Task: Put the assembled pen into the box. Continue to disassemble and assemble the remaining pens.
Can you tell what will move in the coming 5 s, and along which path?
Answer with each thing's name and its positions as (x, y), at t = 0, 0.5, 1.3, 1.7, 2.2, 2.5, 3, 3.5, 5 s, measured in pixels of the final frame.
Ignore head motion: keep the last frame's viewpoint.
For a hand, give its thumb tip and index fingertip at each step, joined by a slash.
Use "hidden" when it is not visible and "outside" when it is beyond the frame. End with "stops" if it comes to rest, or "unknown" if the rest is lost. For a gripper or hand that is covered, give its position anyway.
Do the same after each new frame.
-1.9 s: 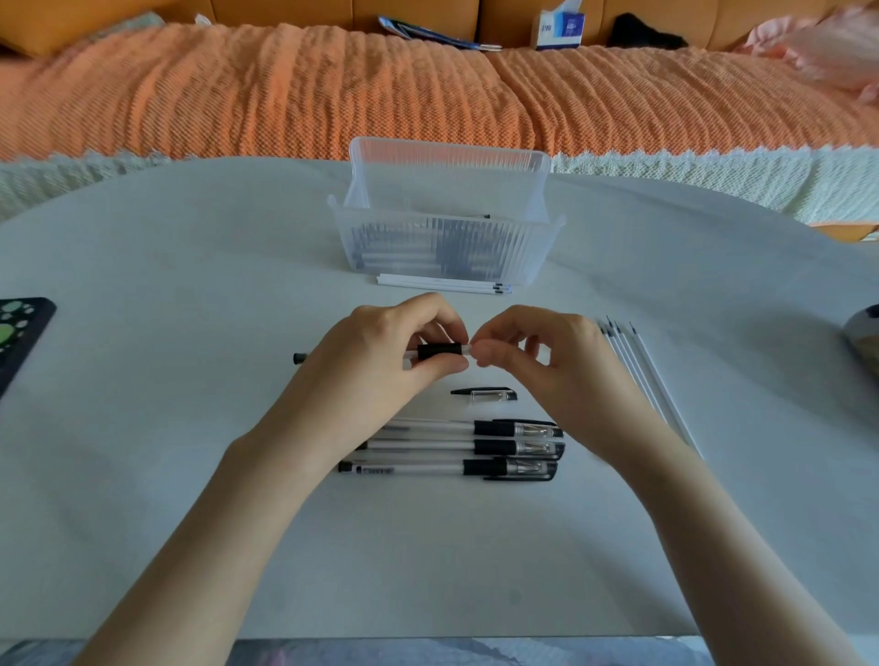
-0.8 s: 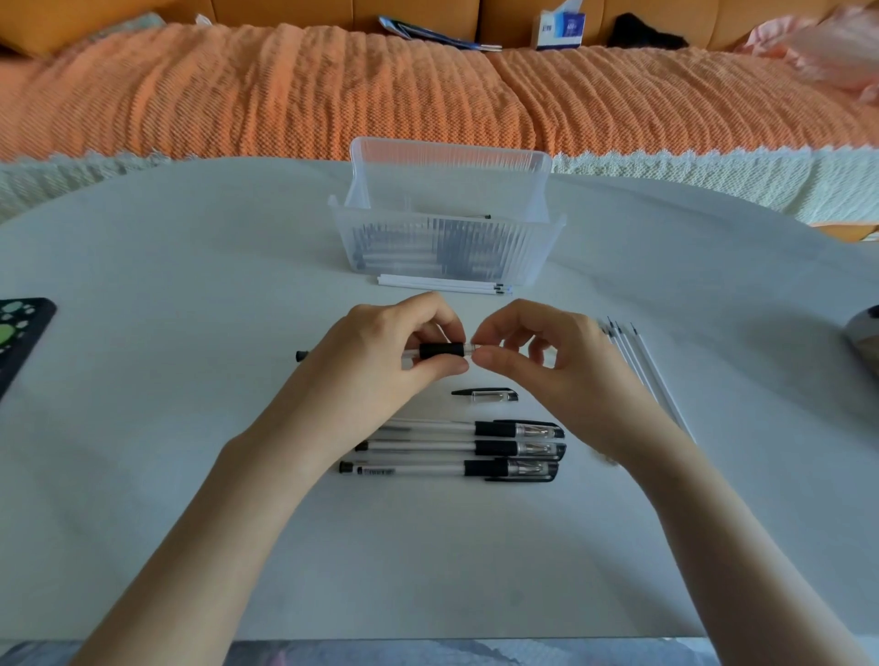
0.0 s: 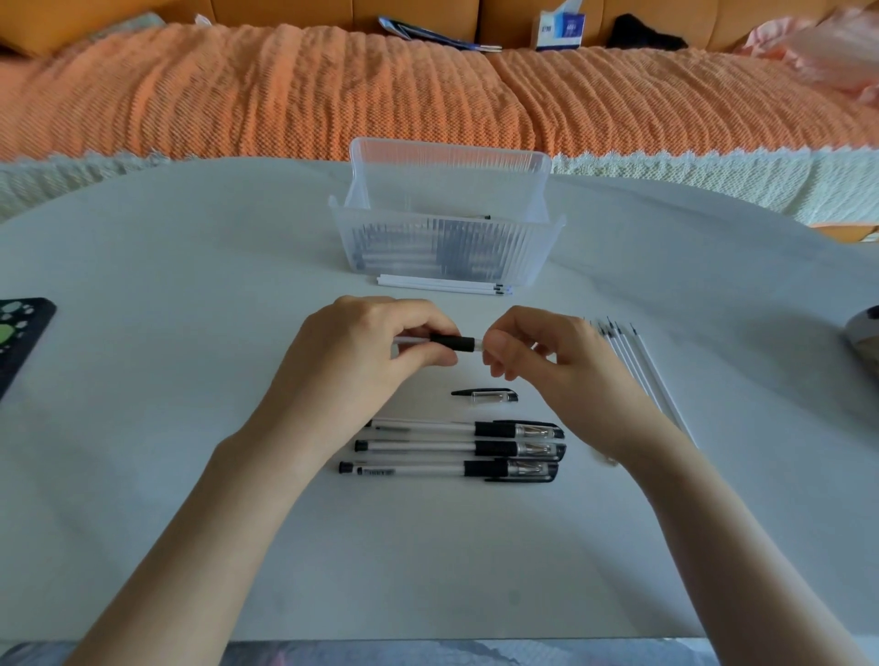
clear pen with black grip: (409, 339) (379, 328) (408, 342) (407, 345) (399, 316) (402, 280) (445, 214) (452, 218) (452, 218)
clear pen with black grip: (455, 427) (455, 427) (455, 427) (455, 427) (455, 427) (450, 398) (455, 372) (479, 336) (400, 343)
pen cap with black clip: (489, 394) (492, 361) (484, 345) (483, 343) (474, 305) (481, 271) (479, 214) (481, 213) hidden
pen cap with black clip: (536, 428) (536, 428) (536, 428) (536, 428) (532, 412) (529, 402) (540, 377) (574, 349) (490, 397)
silver pen tip cone: (485, 345) (460, 322) hidden hidden hidden hidden hidden hidden hidden
left hand: (457, 356)/(460, 342) (416, 339)/(425, 324) (437, 355)/(455, 355) (447, 355)/(463, 351) (423, 320)/(440, 299) (428, 287)/(442, 267) (456, 200)/(442, 213) (508, 349)/(501, 313) (445, 350)/(432, 325)
right hand: (484, 334)/(482, 363) (488, 370)/(485, 364) (495, 336)/(484, 347) (487, 344)/(477, 335) (485, 431)/(486, 420) (477, 399)/(479, 402) (488, 372)/(484, 372) (513, 333)/(507, 345) (485, 385)/(487, 388)

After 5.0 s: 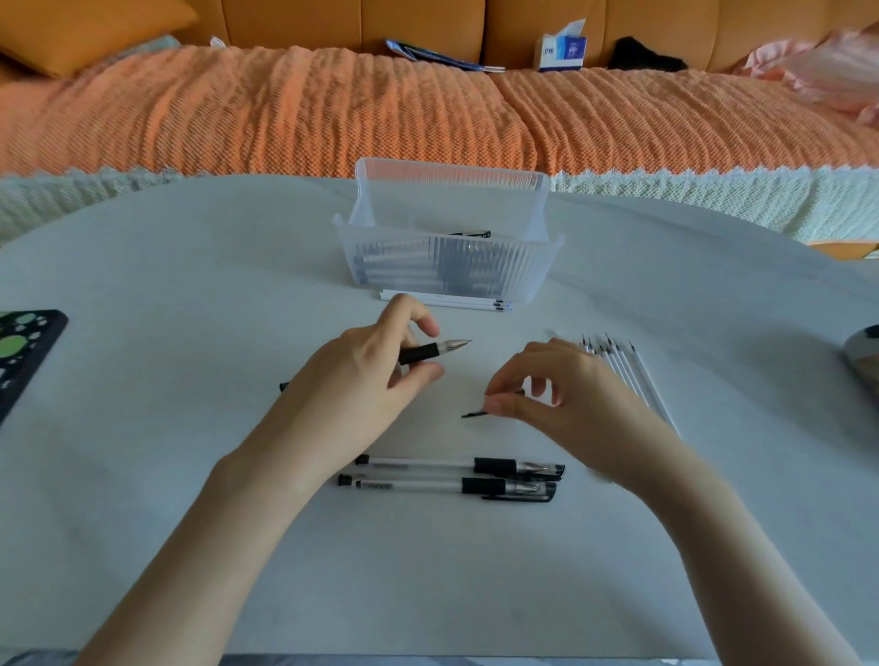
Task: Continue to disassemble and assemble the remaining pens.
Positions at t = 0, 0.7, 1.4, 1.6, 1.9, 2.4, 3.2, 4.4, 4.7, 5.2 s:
clear pen with black grip: (400, 358) (420, 370) (417, 373) (413, 373) (411, 373) (381, 361) (313, 340) (363, 332) (384, 344) (412, 342)
silver pen tip cone: (457, 343) (481, 374) (487, 368) (487, 369) (488, 369) (500, 358) hidden (480, 383) (489, 385) (489, 385)
thin white pen refill: hidden hidden hidden hidden hidden (473, 359) (488, 325) (430, 331) (465, 328) (593, 357)
left hand: (444, 366)/(431, 341) (467, 385)/(467, 375) (480, 378)/(457, 360) (469, 380)/(448, 367) (468, 391)/(451, 360) (433, 360)/(421, 363) (353, 335)/(360, 344) (405, 341)/(397, 355) (434, 348)/(428, 362) (459, 346)/(451, 341)
right hand: (483, 401)/(485, 403) (472, 382)/(477, 384) (476, 380)/(478, 372) (476, 378)/(478, 370) (477, 377)/(479, 371) (496, 363)/(493, 361) (552, 315)/(546, 321) (469, 387)/(467, 375) (486, 345)/(481, 338) (592, 316)/(586, 330)

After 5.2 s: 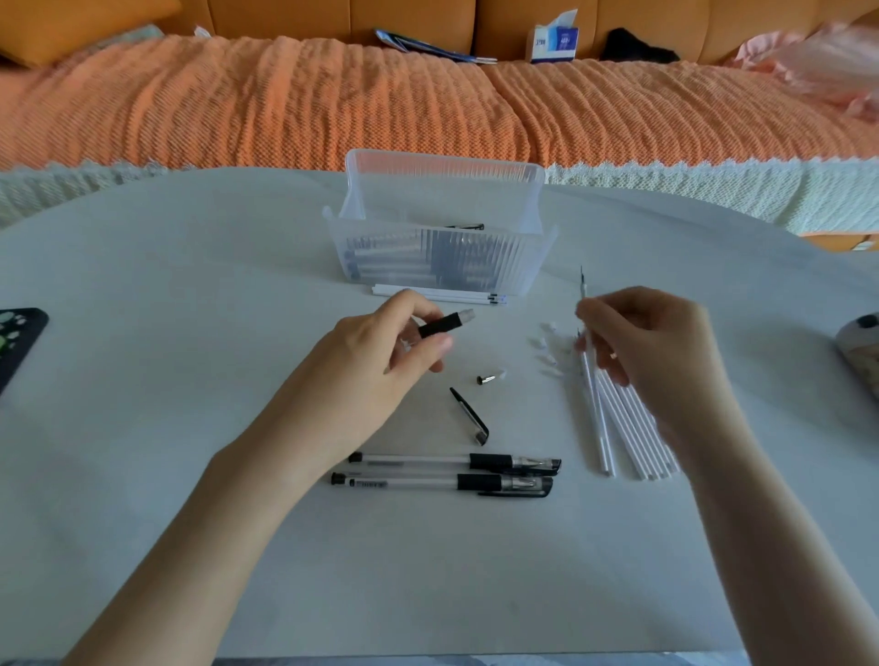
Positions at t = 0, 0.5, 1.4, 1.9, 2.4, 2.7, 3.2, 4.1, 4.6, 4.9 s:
clear pen with black grip: (405, 336) (408, 347) (387, 348) (364, 321) (332, 299) (332, 299) (317, 319) (393, 365) (402, 366) (401, 361)
thin white pen refill: (589, 350) (602, 393) hidden hidden hidden hidden hidden hidden hidden hidden
thin white pen refill: hidden (434, 299) (434, 299) (459, 292) (464, 295) (468, 294) (459, 327) (453, 358) hidden hidden
left hand: (454, 340)/(445, 335) (435, 345)/(437, 351) (425, 344)/(427, 347) (388, 317)/(393, 319) (359, 289)/(367, 289) (360, 290)/(369, 293) (364, 327)/(372, 316) (474, 370)/(459, 355) (467, 348)/(464, 366) (466, 348)/(464, 373)
right hand: (588, 308)/(581, 323) (603, 341)/(608, 346) (500, 320)/(497, 298) (519, 308)/(517, 313) (525, 314)/(527, 321) (529, 317)/(533, 322) (529, 336)/(528, 336) (466, 357)/(462, 360) (475, 356)/(474, 360) (477, 352)/(474, 354)

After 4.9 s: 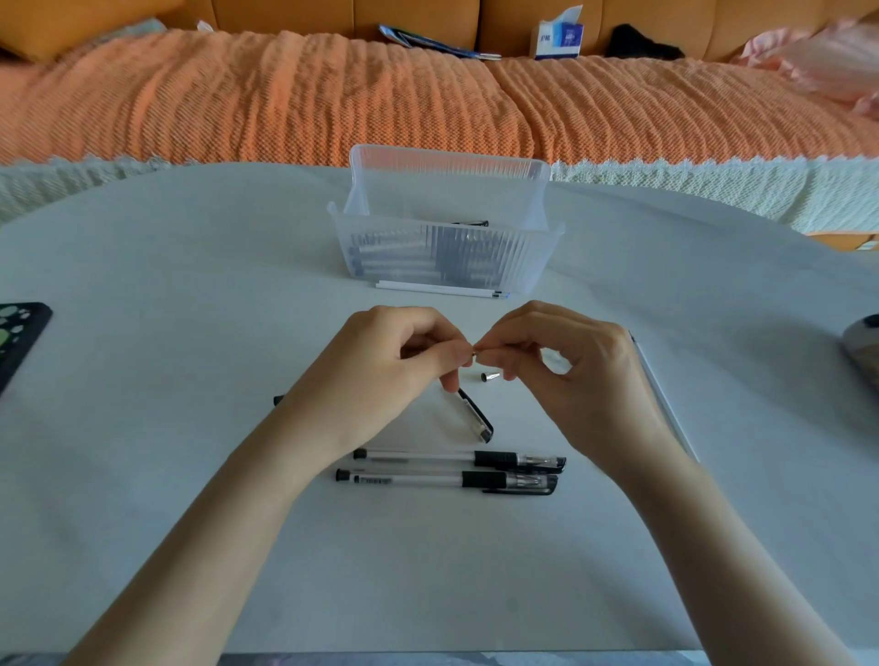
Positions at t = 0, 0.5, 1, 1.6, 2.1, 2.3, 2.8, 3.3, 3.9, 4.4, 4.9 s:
clear pen with black grip: (407, 357) (416, 367) (393, 356) (388, 355) (384, 359) (385, 359) (404, 365) (404, 364) (406, 363) (405, 359) (412, 357)
silver pen tip cone: (490, 376) (490, 376) (490, 376) (490, 376) (492, 349) (488, 349) (472, 357) stops
left hand: (472, 345)/(470, 370) (472, 350)/(467, 368) (447, 333)/(444, 360) (442, 349)/(454, 344) (447, 361)/(451, 352) (448, 362)/(452, 351) (469, 371)/(459, 336) (472, 376)/(458, 355) (473, 377)/(463, 354) (471, 372)/(460, 349) (470, 369)/(462, 348)
right hand: (483, 349)/(481, 351) (480, 360)/(474, 369) (516, 358)/(516, 358) (529, 362)/(522, 347) (491, 355)/(490, 351) (486, 357)/(484, 348) (472, 349)/(467, 359) (475, 339)/(476, 375) (472, 355)/(478, 370) (481, 329)/(478, 364) (473, 351)/(480, 371)

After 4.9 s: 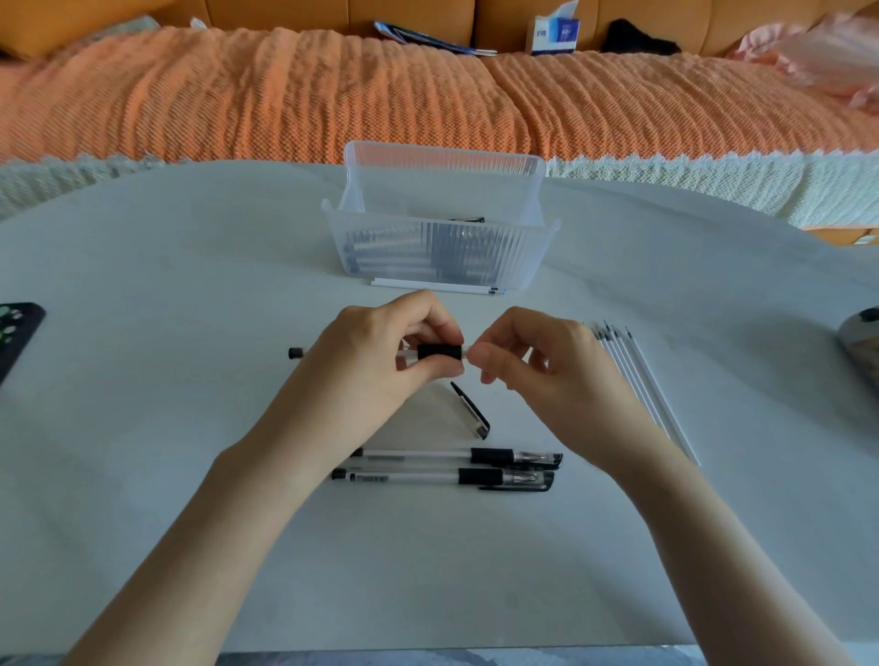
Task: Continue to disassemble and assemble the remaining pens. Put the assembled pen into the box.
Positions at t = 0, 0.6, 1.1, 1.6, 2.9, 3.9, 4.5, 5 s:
clear pen with black grip: (407, 354) (394, 339) (368, 327) (370, 329) (384, 315) (429, 207) (435, 218) (435, 218)
clear pen with black grip: (449, 455) (449, 455) (449, 455) (449, 455) (449, 455) (463, 352) (434, 358) (428, 372)
pen cap with black clip: (471, 411) (471, 411) (482, 376) (512, 319) (467, 301) (475, 213) (458, 213) (458, 213)
pen cap with black clip: (536, 459) (536, 459) (536, 459) (536, 459) (536, 459) (557, 365) (513, 355) (504, 359)
silver pen tip cone: (470, 354) (482, 342) (461, 324) (464, 327) hidden hidden hidden hidden
left hand: (465, 365)/(457, 345) (435, 346)/(446, 342) (414, 337)/(415, 325) (416, 340)/(419, 326) (411, 316)/(423, 305) (473, 195)/(479, 208) (466, 368)/(471, 358) (481, 368)/(482, 365)
right hand: (468, 348)/(475, 368) (481, 331)/(481, 361) (463, 384)/(471, 379) (507, 330)/(499, 319) (493, 450)/(497, 421) (499, 363)/(505, 360) (502, 362)/(496, 359) (499, 366)/(485, 366)

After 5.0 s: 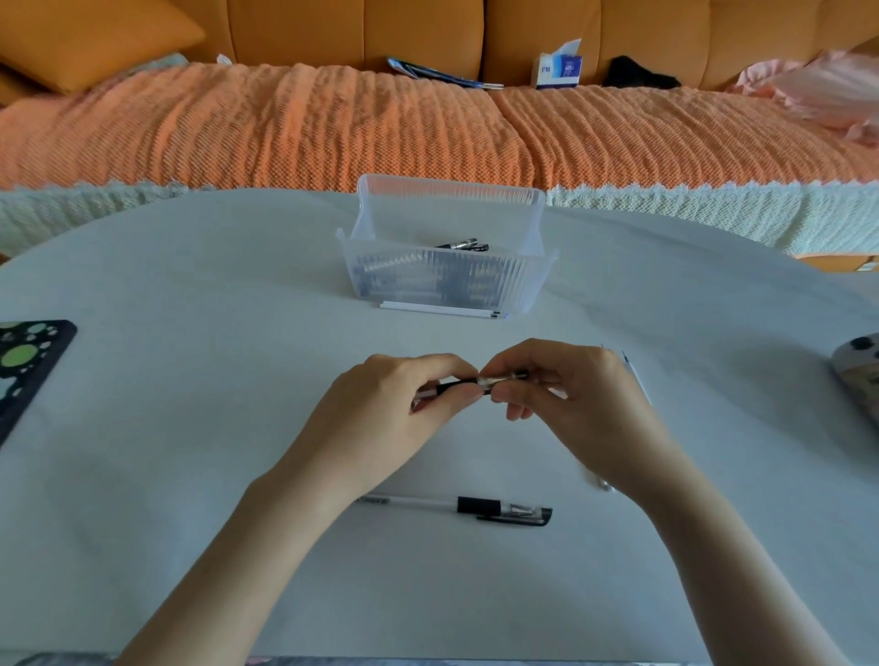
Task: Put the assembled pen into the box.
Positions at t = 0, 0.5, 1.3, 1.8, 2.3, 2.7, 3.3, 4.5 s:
clear pen with black grip: (431, 391) (422, 397) (390, 380) (412, 393) (412, 389) (413, 389) (393, 382) (405, 386)
pen cap with black clip: (503, 380) (495, 386) (487, 415) (481, 434) stops
silver pen tip cone: hidden hidden (444, 365) (470, 395) (479, 388) (482, 385) (495, 370) (467, 405)
thin white pen refill: hidden hidden hidden hidden hidden hidden (476, 372) (498, 343)
left hand: (481, 389)/(482, 386) (479, 386)/(478, 409) (439, 387)/(427, 364) (458, 407)/(455, 390) (467, 416)/(458, 371) (464, 413)/(446, 374) (443, 386)/(435, 380) (452, 383)/(441, 376)
right hand: (498, 388)/(485, 387) (481, 399)/(481, 391) (482, 412)/(484, 407) (462, 401)/(460, 397) (471, 396)/(472, 391) (473, 393)/(476, 390) (493, 374)/(495, 378) (542, 317)/(530, 325)

